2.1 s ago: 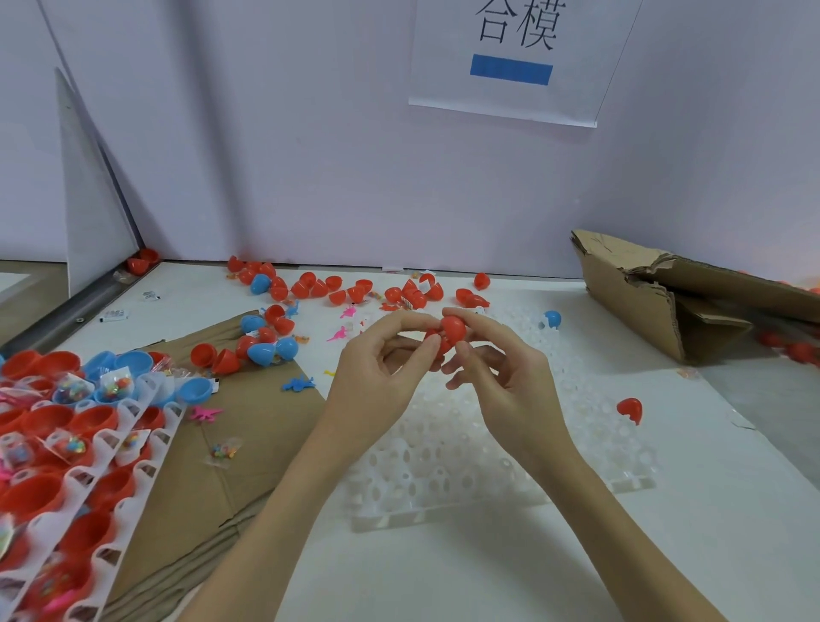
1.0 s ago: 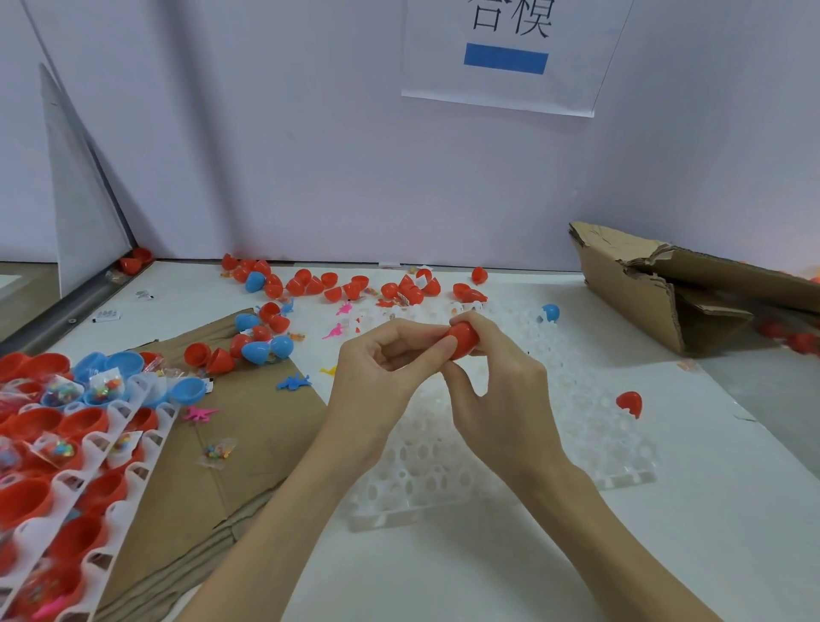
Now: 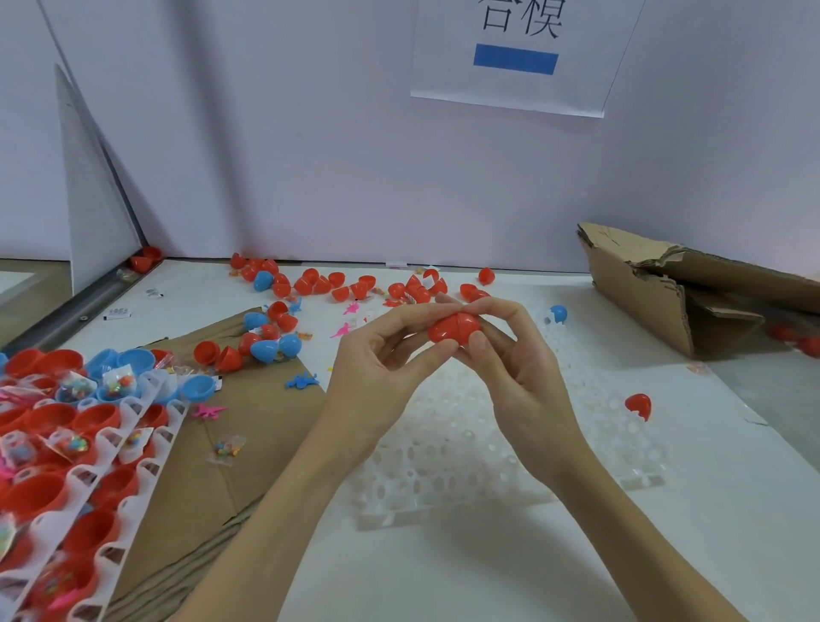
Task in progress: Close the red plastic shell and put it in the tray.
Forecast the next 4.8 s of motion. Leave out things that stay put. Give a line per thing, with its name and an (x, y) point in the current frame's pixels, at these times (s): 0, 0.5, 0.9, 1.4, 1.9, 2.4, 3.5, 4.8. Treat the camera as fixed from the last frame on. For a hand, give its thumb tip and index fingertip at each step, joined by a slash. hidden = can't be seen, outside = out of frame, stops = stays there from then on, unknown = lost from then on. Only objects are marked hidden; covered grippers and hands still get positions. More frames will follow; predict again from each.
left hand: (451, 342)/(452, 304) (455, 337)/(425, 271) (454, 345)/(450, 307) (454, 348)/(447, 306) (458, 354)/(456, 316) (465, 361)/(444, 278) (463, 345)/(460, 332) (453, 329)/(454, 293)
right hand: (473, 334)/(462, 311) (477, 326)/(466, 303) (484, 325)/(464, 301) (478, 336)/(462, 306) (447, 354)/(457, 307) (439, 354)/(451, 323) (455, 356)/(457, 325) (479, 327)/(471, 299)

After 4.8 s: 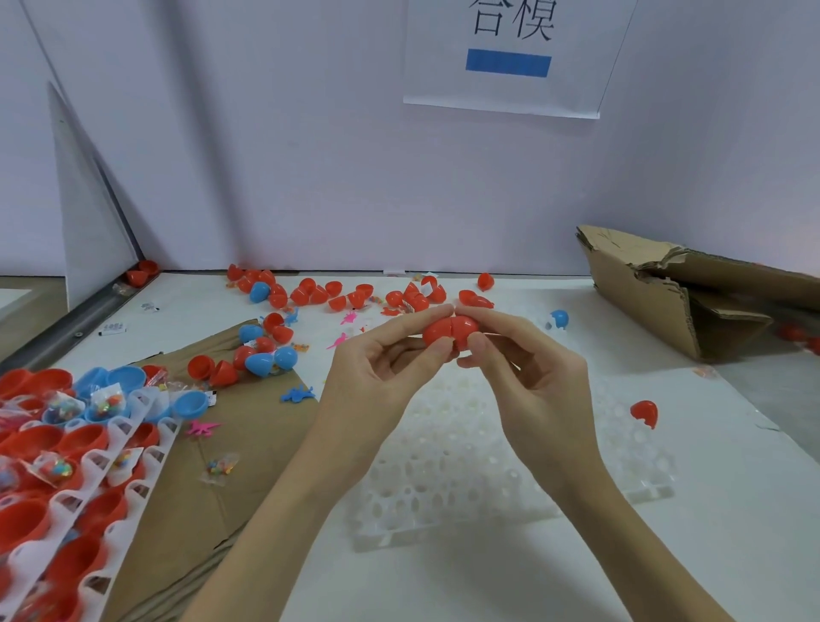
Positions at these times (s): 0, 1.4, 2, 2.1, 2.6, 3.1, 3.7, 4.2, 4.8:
red plastic egg shell: (451, 332) (455, 342) (456, 342) (457, 343) (456, 342) (466, 357) (455, 350) (449, 341) (454, 359)
left hand: (448, 340)/(449, 303) (453, 351)/(456, 314) (456, 349)/(459, 313) (457, 351)/(460, 315) (444, 341)/(458, 331) (456, 346)/(474, 355) (446, 336)/(475, 349) (438, 331)/(461, 335) (453, 352)/(472, 361)
right hand: (475, 337)/(466, 308) (469, 345)/(461, 324) (470, 344)/(464, 325) (471, 343)/(465, 324) (431, 372)/(454, 314) (454, 371)/(458, 355) (446, 364)/(457, 320) (437, 366)/(458, 306) (427, 377)/(446, 334)

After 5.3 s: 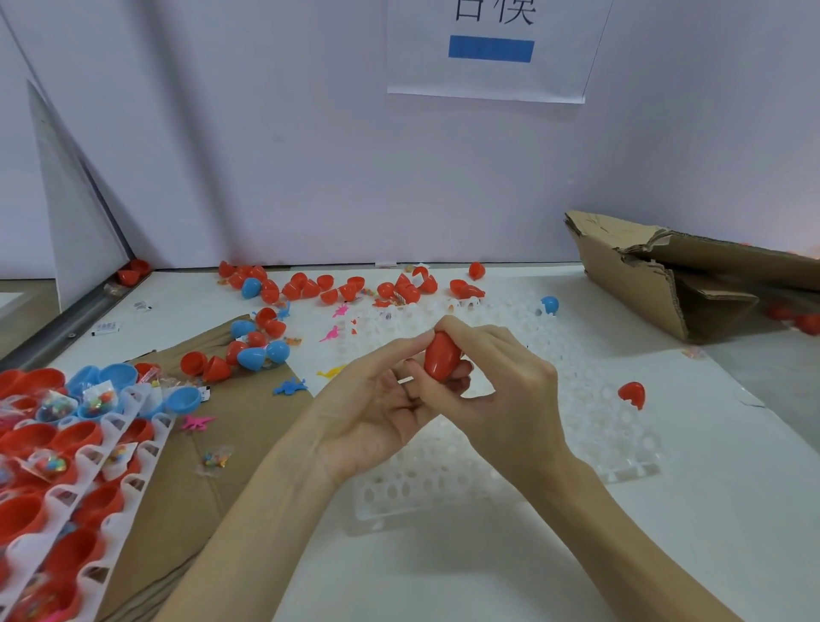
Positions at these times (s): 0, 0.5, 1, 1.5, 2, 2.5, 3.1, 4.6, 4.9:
red plastic egg shell: (442, 355) (430, 343) (431, 342) hidden hidden hidden hidden hidden hidden
empty white egg tray: (492, 409) (492, 409) (492, 409) (492, 409) (492, 409) (492, 409) (401, 345) (173, 306) (173, 306)
left hand: (435, 340)/(461, 357) (435, 336)/(436, 325) (419, 326)/(417, 320) (302, 326)/(305, 325) (279, 317)/(281, 320) (371, 395)/(352, 358) (235, 352)/(276, 327) (308, 381)/(314, 373) outside
right hand: (418, 359)/(439, 337) (411, 368)/(437, 303) (416, 365)/(428, 320) (373, 307)/(382, 267) (361, 343)/(335, 340) (518, 330)/(564, 322) (505, 339)/(499, 335) (366, 338)/(353, 321) (190, 396)/(162, 413)

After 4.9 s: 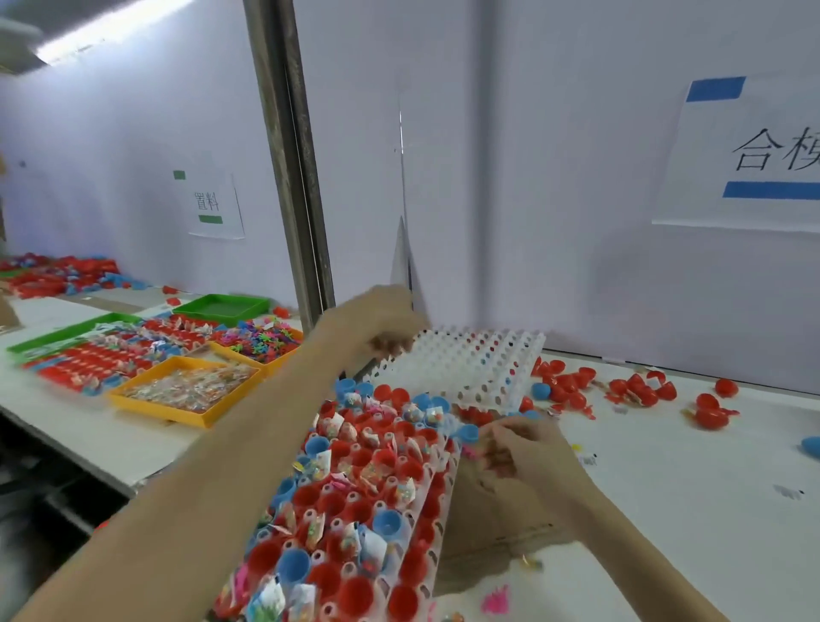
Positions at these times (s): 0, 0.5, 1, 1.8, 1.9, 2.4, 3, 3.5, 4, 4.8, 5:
tray filled with red and blue shells: (327, 481) (311, 476) (312, 450) (721, 530) (725, 537) (718, 526) (729, 526) stops
red plastic egg shell: hidden hidden hidden hidden hidden hidden (602, 402) (644, 397) (682, 422) (722, 427) (727, 432)
left hand: (417, 323)/(401, 348) (263, 388)/(240, 387) (243, 372)/(232, 379) (568, 423)/(571, 431) (568, 429)/(574, 440) (587, 396)/(588, 409) (597, 384)/(612, 386) (638, 379)/(647, 380) (690, 409)/(693, 410) (722, 429)/(727, 403) (724, 434)/(723, 413)
right hand: (496, 432)/(480, 438) (424, 455)/(420, 485) (440, 404)/(428, 436) outside outside outside outside outside outside/(811, 429) (736, 449)/(732, 420) (736, 454)/(729, 416)

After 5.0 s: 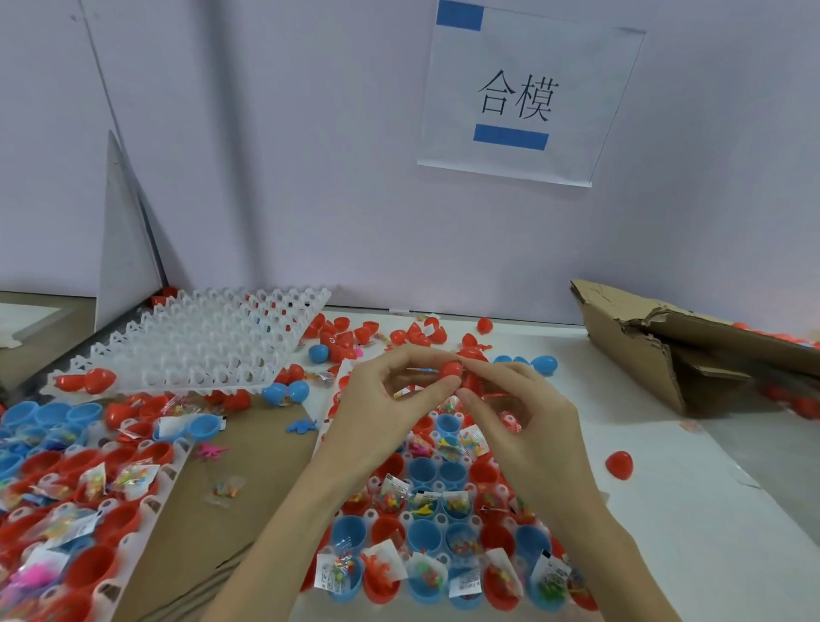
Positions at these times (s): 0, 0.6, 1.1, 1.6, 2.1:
red plastic egg shell: (459, 375) (468, 380) (458, 391) (456, 383) (454, 381)
left hand: (456, 377)/(456, 356) (455, 375)/(454, 358) (451, 393)/(448, 374) (446, 396)/(453, 373) (443, 384)/(447, 363)
right hand: (464, 397)/(462, 358) (461, 392)/(467, 362) (452, 410)/(465, 373) (461, 401)/(465, 366) (461, 400)/(467, 367)

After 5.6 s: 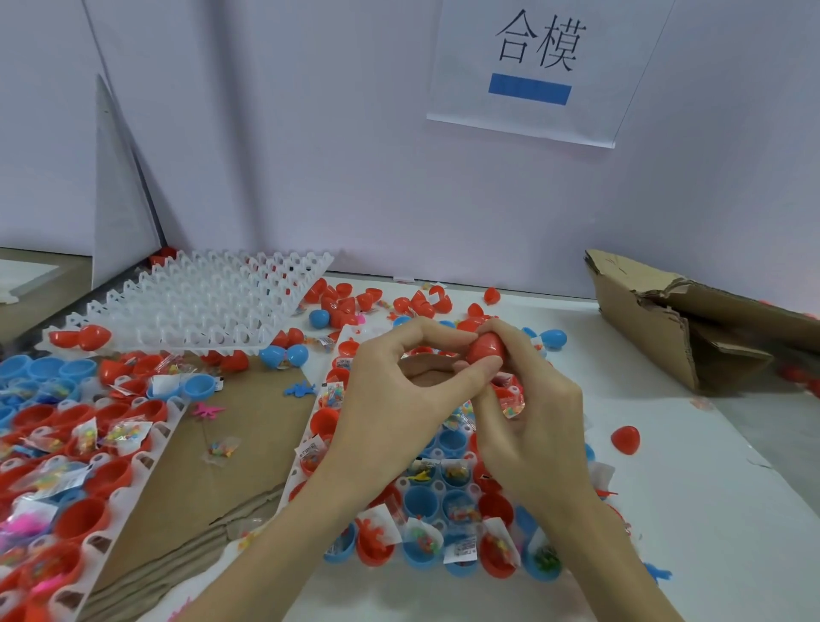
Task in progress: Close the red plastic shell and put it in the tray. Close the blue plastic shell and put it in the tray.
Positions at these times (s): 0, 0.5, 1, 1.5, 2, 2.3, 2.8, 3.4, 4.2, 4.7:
red plastic egg shell: hidden hidden (468, 348) (606, 252) hidden hidden hidden hidden hidden hidden
blue plastic egg shell: hidden hidden hidden (401, 328) (401, 328) (401, 328) (401, 320) (420, 338) (427, 328) (426, 331)

